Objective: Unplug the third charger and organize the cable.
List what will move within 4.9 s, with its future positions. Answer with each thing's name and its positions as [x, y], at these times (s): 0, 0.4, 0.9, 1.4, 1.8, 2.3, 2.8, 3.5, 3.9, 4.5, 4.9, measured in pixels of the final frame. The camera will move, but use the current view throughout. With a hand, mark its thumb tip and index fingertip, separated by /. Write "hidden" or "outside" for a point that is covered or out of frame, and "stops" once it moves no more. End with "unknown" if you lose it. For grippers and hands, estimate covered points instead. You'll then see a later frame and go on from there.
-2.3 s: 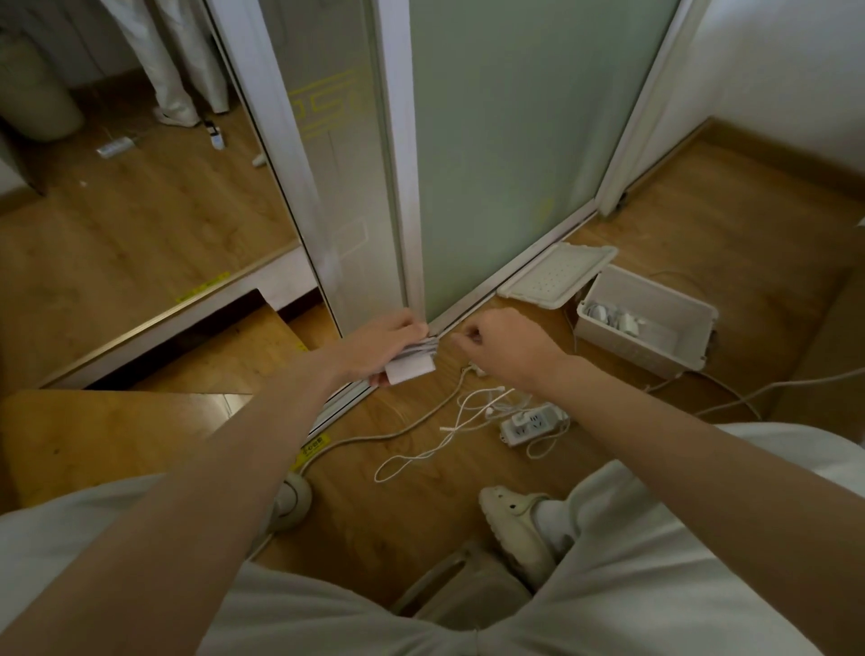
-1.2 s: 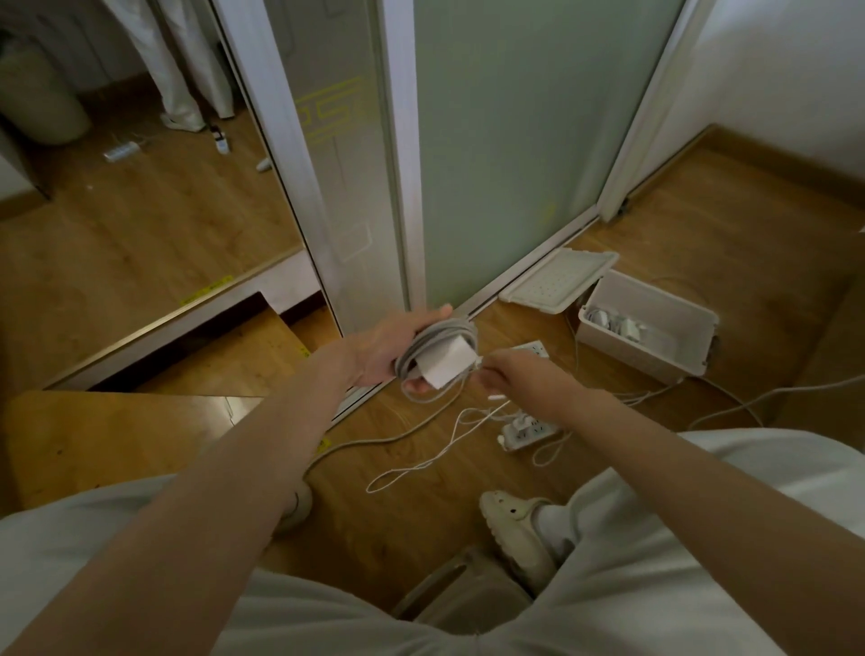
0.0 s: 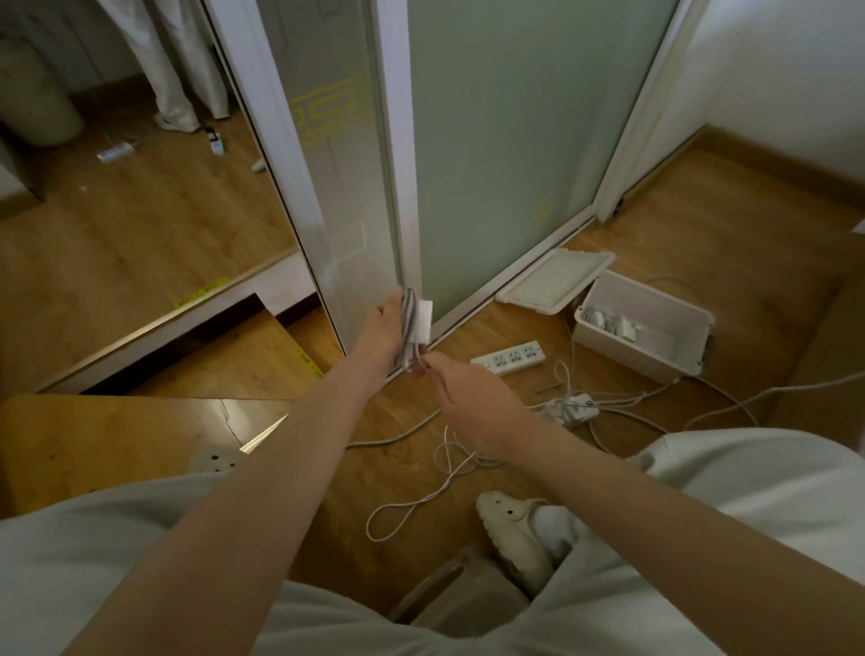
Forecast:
white charger with grey cable: [420, 322] [427, 303] [405, 315] [433, 323] [428, 325] [458, 316] [457, 333] [457, 345] [464, 355] [458, 368] [460, 370]
left hand: [396, 289]/[409, 312] [420, 279]/[433, 288] [415, 301]/[411, 302] [444, 321]/[431, 317] [438, 320]/[439, 324] [445, 289]/[476, 310] [448, 304]/[473, 320] [452, 313]/[463, 340] [472, 328]/[477, 353] [461, 342]/[445, 354] [466, 343]/[451, 355]
right hand: [427, 363]/[413, 363] [444, 371]/[442, 383] [455, 371]/[454, 368] [480, 361]/[478, 357] [452, 371]/[454, 362] [459, 370]/[450, 356] [472, 374]/[453, 370] [485, 359]/[495, 337] [483, 369]/[482, 346] [476, 364]/[488, 356] [479, 374]/[473, 347]

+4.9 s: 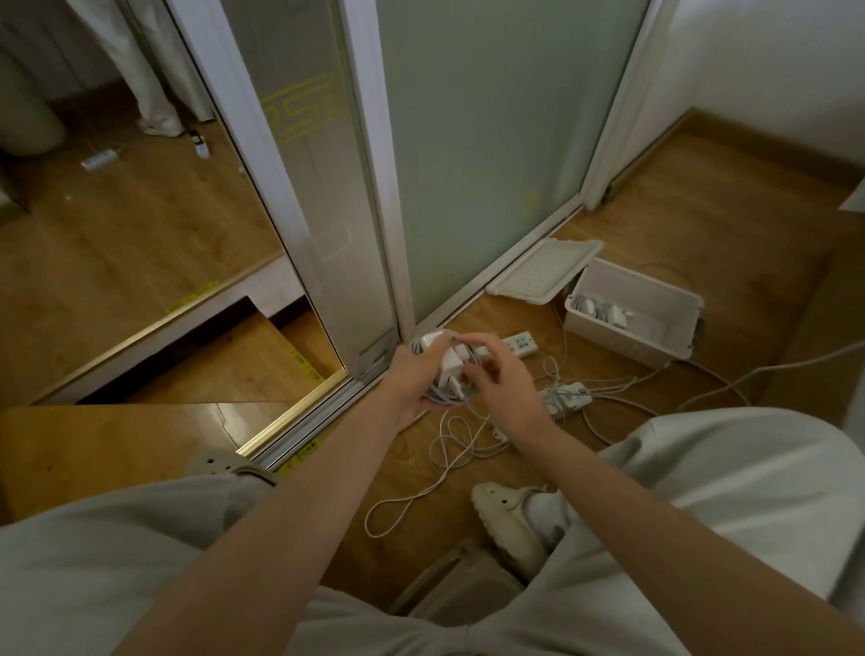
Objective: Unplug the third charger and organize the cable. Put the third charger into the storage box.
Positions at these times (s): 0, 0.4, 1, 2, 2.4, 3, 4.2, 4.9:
white charger with grey cable: [446, 363] [437, 343] [444, 337] [450, 329] [443, 331] [456, 325] [463, 292] [578, 229]
left hand: [451, 335]/[437, 348] [455, 327]/[453, 334] [448, 314]/[458, 324] [473, 325]/[461, 308] [467, 301]/[443, 316] [476, 294]/[448, 309] [465, 272]/[450, 273] [568, 231]/[559, 222]
right hand: [465, 365]/[457, 338] [461, 344]/[461, 339] [495, 321]/[493, 319] [474, 377]/[472, 361] [470, 359]/[455, 342] [476, 338]/[477, 327] [503, 304]/[549, 257] [556, 254]/[564, 250]

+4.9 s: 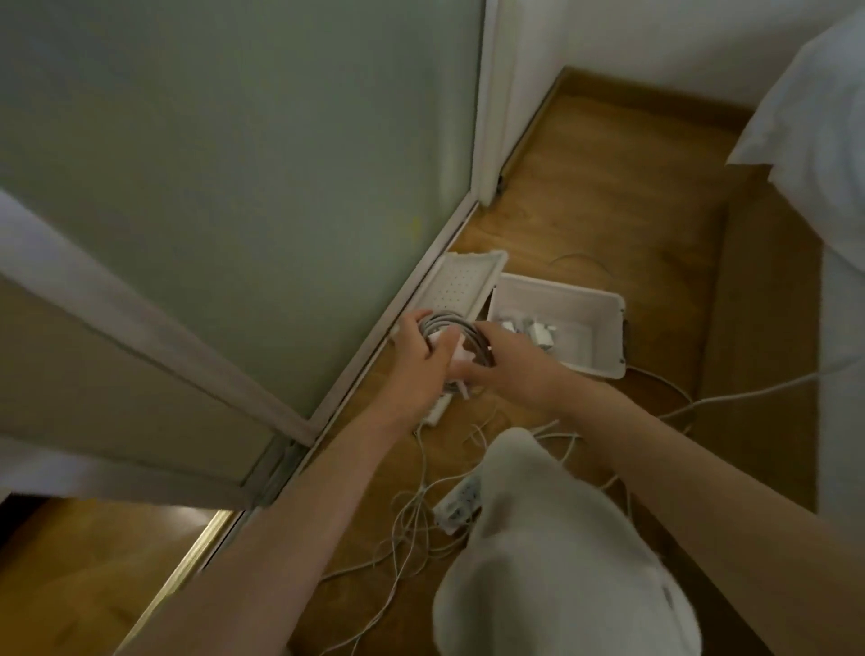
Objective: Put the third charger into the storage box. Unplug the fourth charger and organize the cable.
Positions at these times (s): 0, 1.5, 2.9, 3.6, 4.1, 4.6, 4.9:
white charger with grey cable: [453, 346] [577, 345] stops
white charger with white cable: hidden [511, 448] [475, 410] [476, 410] [478, 412] [480, 410] [492, 411]
left hand: [447, 325]/[434, 305] [500, 351]/[522, 345] [467, 414]/[469, 411] [470, 420]/[465, 413] [475, 430]/[471, 413] [475, 431]/[467, 423] [475, 428]/[465, 420]
right hand: [436, 368]/[449, 348] [577, 349]/[583, 354] [477, 420]/[482, 411] [471, 419]/[473, 402] [464, 413]/[469, 410] [467, 415]/[469, 403] [484, 418]/[479, 403]

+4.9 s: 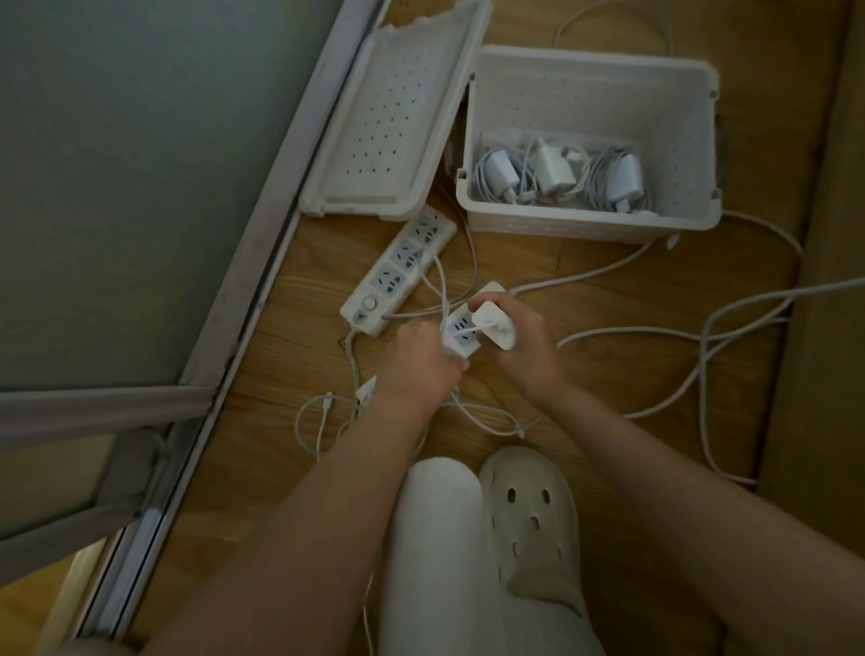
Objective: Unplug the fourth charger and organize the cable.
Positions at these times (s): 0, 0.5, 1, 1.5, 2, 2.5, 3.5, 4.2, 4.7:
white charger with white cable: [493, 325] [483, 269] hidden hidden hidden hidden hidden hidden hidden
left hand: [465, 354]/[447, 341] [425, 310]/[407, 247] unknown
right hand: [478, 333]/[468, 310] [491, 270]/[447, 239] unknown

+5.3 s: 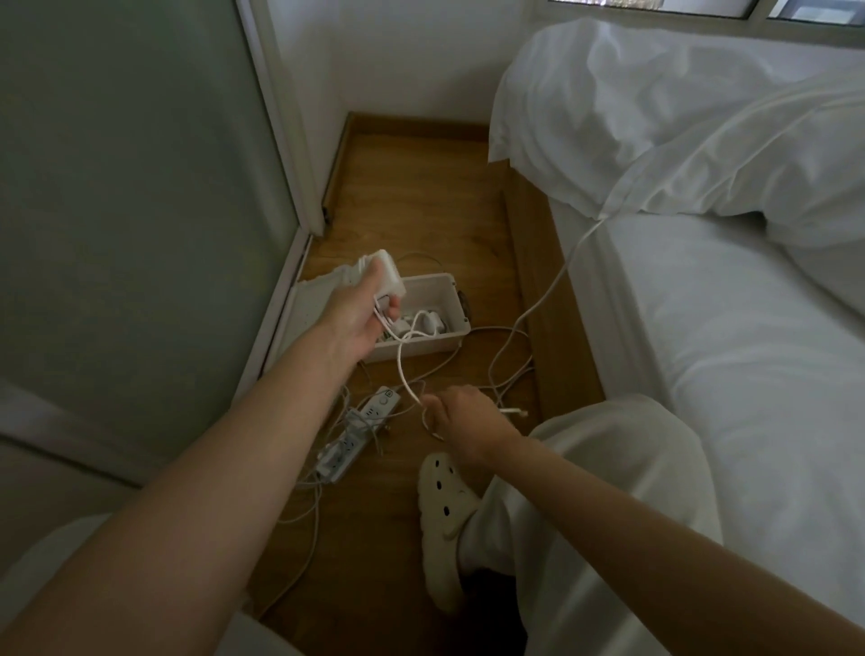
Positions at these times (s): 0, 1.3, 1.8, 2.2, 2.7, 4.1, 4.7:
white charger with white cable: [385, 276] [383, 285] [403, 292] [404, 346] [361, 372] [353, 383] [367, 329]
left hand: [382, 261]/[388, 270] [381, 273]/[384, 278] [405, 278]/[414, 293] [401, 306]/[428, 341] [375, 342]/[372, 355] [360, 349]/[357, 371] [347, 304]/[375, 321]
right hand: [427, 396]/[429, 414] [442, 367]/[436, 380] [388, 357]/[381, 379] [414, 371]/[410, 375] [432, 334]/[420, 343] [442, 340]/[430, 353] [388, 402]/[365, 399]

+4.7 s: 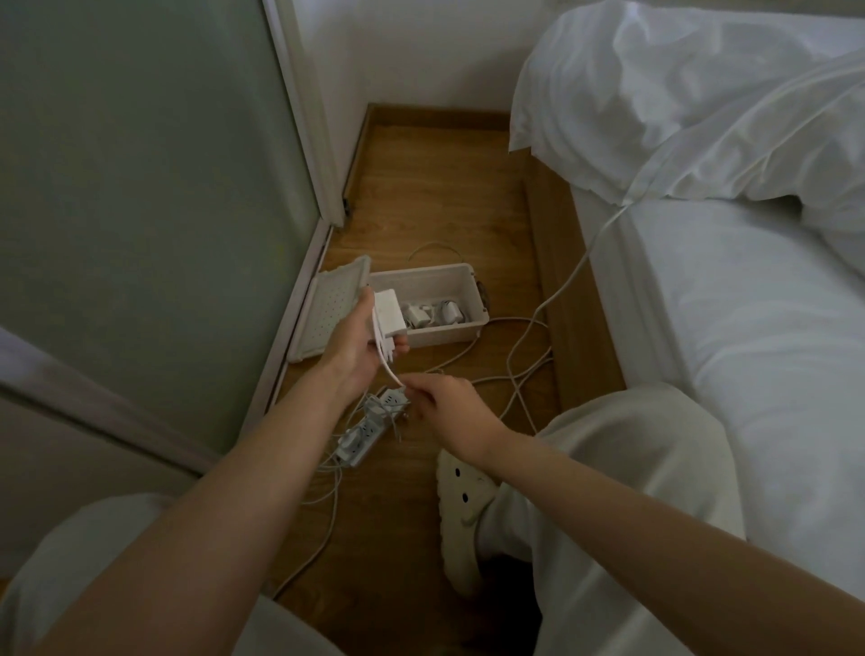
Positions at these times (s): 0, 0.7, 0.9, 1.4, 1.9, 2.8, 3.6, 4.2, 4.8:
white charger with white cable: [388, 314] [414, 330] [405, 330] [407, 334] [414, 347] [402, 355] [424, 352] [413, 349] [419, 355]
left hand: [368, 289]/[396, 306] [424, 306]/[435, 325] [419, 306]/[430, 324] [412, 306]/[426, 324] [416, 325]/[431, 335] [420, 342]/[423, 345] [438, 352]/[445, 323] [421, 335]/[416, 318] [429, 334]/[423, 324]
right hand: [408, 384]/[386, 382] [419, 384]/[405, 385] [428, 377]/[404, 371] [432, 362]/[411, 352] [434, 365]/[419, 358] [435, 336]/[430, 333] [447, 372]/[448, 370] [439, 363]/[421, 355] [432, 359]/[432, 349]

